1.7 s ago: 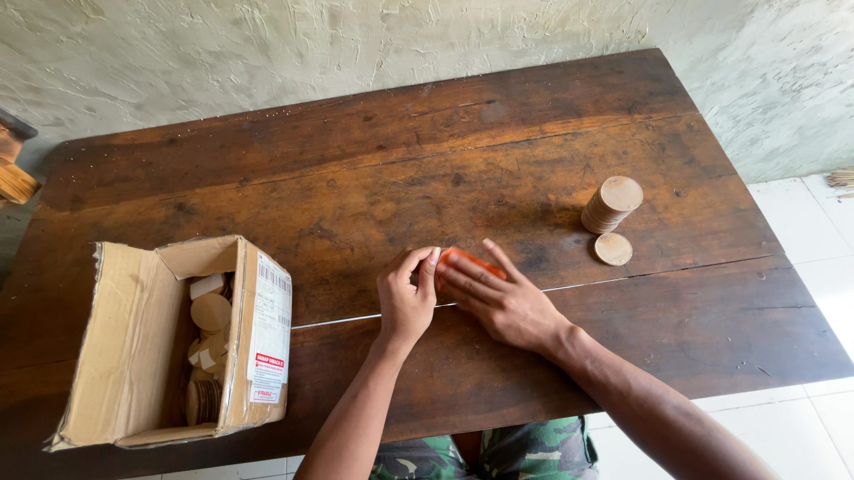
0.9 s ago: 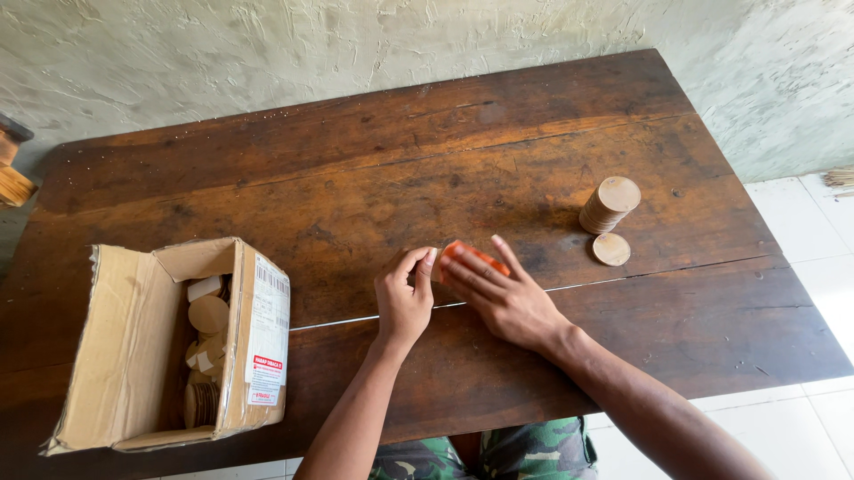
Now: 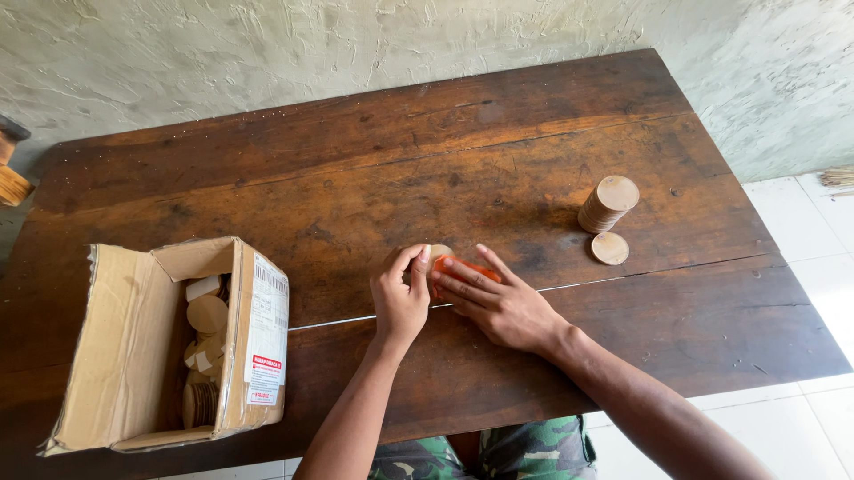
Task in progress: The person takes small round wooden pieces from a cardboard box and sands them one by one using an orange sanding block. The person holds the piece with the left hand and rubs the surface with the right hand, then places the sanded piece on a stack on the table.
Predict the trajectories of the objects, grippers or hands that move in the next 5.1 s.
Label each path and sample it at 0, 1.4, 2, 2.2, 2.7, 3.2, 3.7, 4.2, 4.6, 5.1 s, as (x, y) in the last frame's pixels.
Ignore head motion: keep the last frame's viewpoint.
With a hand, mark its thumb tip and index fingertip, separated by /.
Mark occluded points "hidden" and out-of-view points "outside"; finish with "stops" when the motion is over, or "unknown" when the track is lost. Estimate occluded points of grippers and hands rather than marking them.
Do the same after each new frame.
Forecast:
orange sandpaper: (460, 273) (465, 267) (465, 271) (467, 268) (470, 261) (466, 267) (466, 265) (473, 258) (470, 264) (466, 266)

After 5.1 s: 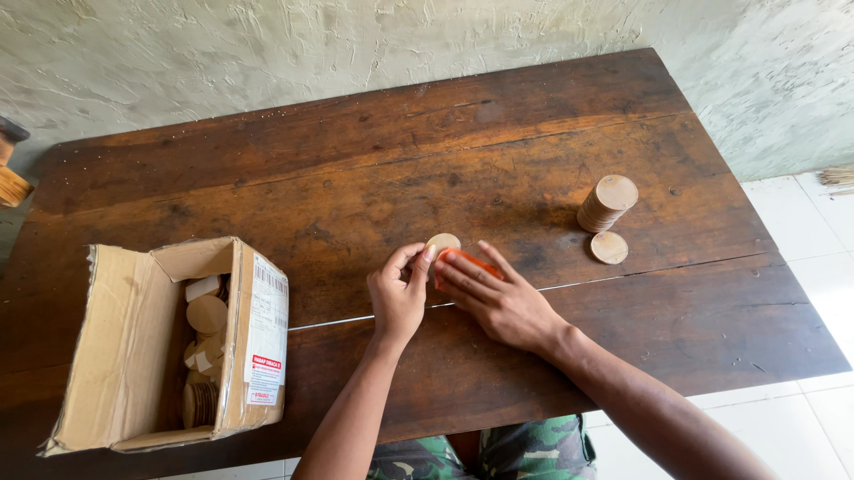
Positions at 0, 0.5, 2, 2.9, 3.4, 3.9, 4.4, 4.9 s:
orange sandpaper: (464, 267) (478, 251) (463, 272) (464, 281) (487, 283) stops
round wooden disc: (443, 248) (442, 248) (438, 246) (445, 251) (472, 274) (524, 260) (616, 251) (611, 249)
left hand: (430, 251)/(429, 249) (430, 252)/(430, 249) (424, 248)/(422, 244) (428, 251)/(429, 248) (462, 270)/(465, 263) (437, 252)/(437, 250) (443, 250)/(445, 257) (438, 247)/(439, 258)
right hand: (453, 299)/(436, 282) (464, 288)/(447, 264) (453, 303)/(436, 285) (450, 308)/(464, 279) (467, 291)/(478, 254) (514, 285)/(536, 239) (596, 263)/(633, 247) (590, 259)/(628, 244)

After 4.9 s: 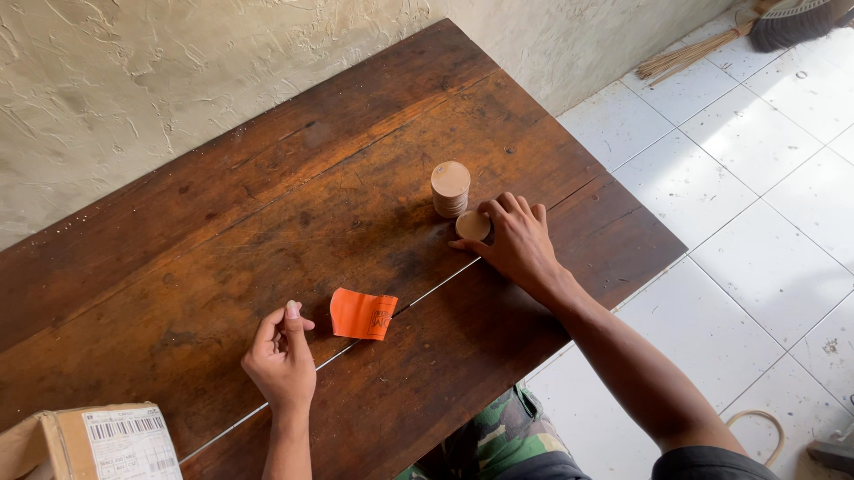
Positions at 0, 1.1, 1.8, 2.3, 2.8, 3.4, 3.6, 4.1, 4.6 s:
orange sandpaper: (363, 315) (337, 320) (329, 330) (334, 320) (337, 317) (332, 323) (326, 327) (333, 301) (349, 276)
round wooden disc: hidden hidden hidden hidden hidden outside outside (290, 349) (303, 306)
left hand: (292, 308)/(302, 315) (277, 315)/(288, 313) outside outside outside outside outside (290, 360)/(291, 353) (311, 313)/(303, 299)
right hand: (452, 247)/(480, 218) (348, 333)/(341, 318) (342, 323)/(318, 326) (344, 318)/(329, 316) (346, 314)/(329, 313) (344, 320)/(327, 321) (338, 325)/(321, 325) (340, 306)/(333, 301) (355, 276)/(331, 261)

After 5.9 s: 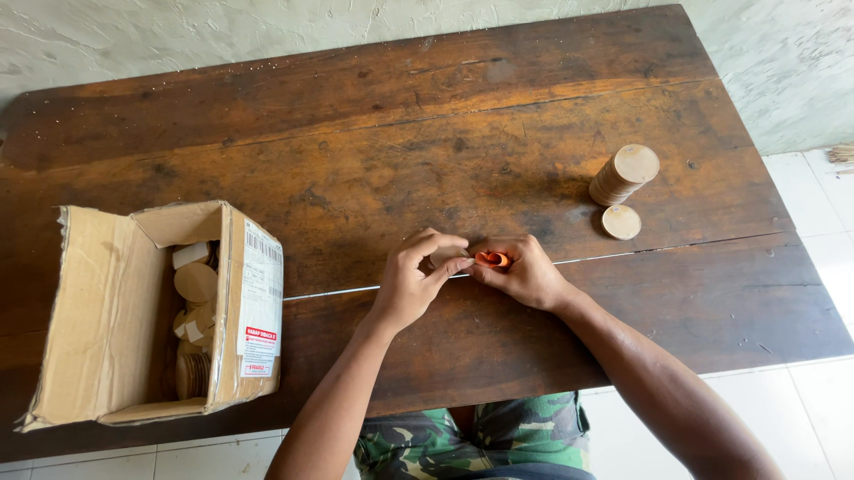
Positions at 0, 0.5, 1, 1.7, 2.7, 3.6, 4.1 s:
orange sandpaper: (492, 259) (495, 260) (506, 244) (512, 229) (467, 255) (463, 272) (474, 248)
round wooden disc: (450, 259) (457, 257) (463, 253) (457, 233) (445, 225) stops
left hand: (471, 259)/(470, 240) (457, 245)/(452, 244) (450, 250)/(454, 262) (450, 240)/(451, 246) (439, 235)/(443, 247) stops
right hand: (466, 271)/(470, 265) (467, 270)/(476, 270) (478, 252)/(481, 254) (492, 220)/(488, 209) (465, 268)/(445, 248) (466, 279)/(442, 267) (479, 257)/(454, 237)

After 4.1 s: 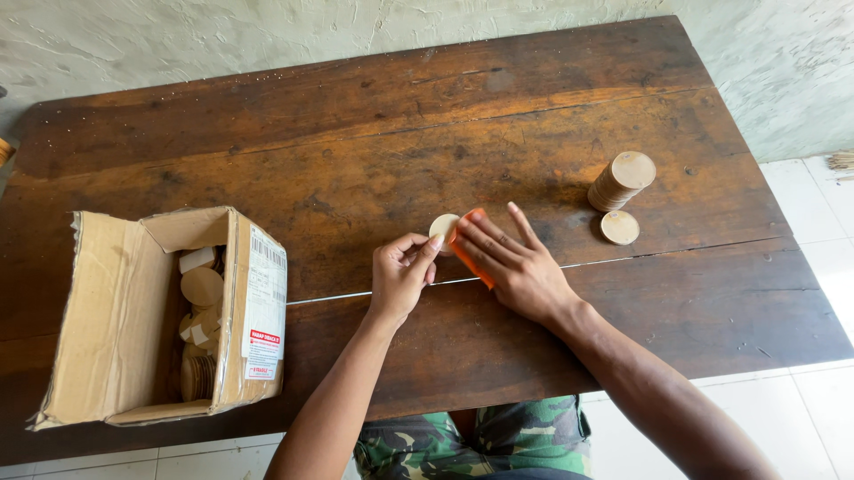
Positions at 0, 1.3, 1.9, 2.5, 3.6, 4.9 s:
orange sandpaper: (472, 251) (472, 251) (466, 258) (463, 266) (473, 250) (472, 251)
right hand: (477, 260)/(453, 239) (471, 263)/(455, 240) (471, 268)/(448, 249) (469, 272)/(443, 256) (479, 260)/(457, 238) (479, 260)/(457, 238)

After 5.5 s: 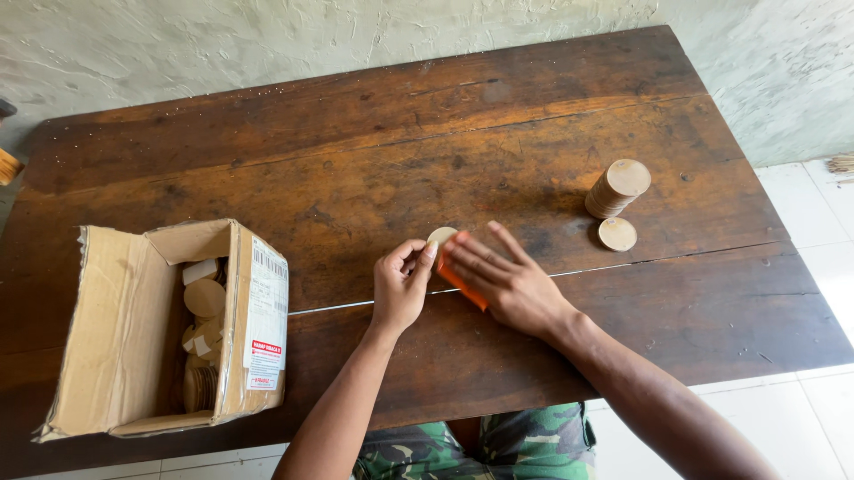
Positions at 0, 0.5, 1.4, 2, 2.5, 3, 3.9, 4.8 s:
orange sandpaper: (462, 272) (462, 274) (467, 263) (460, 282) (466, 268) (459, 290) (457, 295) (464, 283)
round wooden disc: (443, 243) (438, 247) (438, 247) (442, 245) (440, 247) (446, 248) (438, 258) (437, 263)
right hand: (463, 282)/(445, 265) (464, 284)/(443, 267) (473, 273)/(449, 250) (463, 291)/(439, 276) (471, 280)/(447, 258) (462, 295)/(436, 280) (459, 298)/(436, 288) (464, 290)/(446, 276)

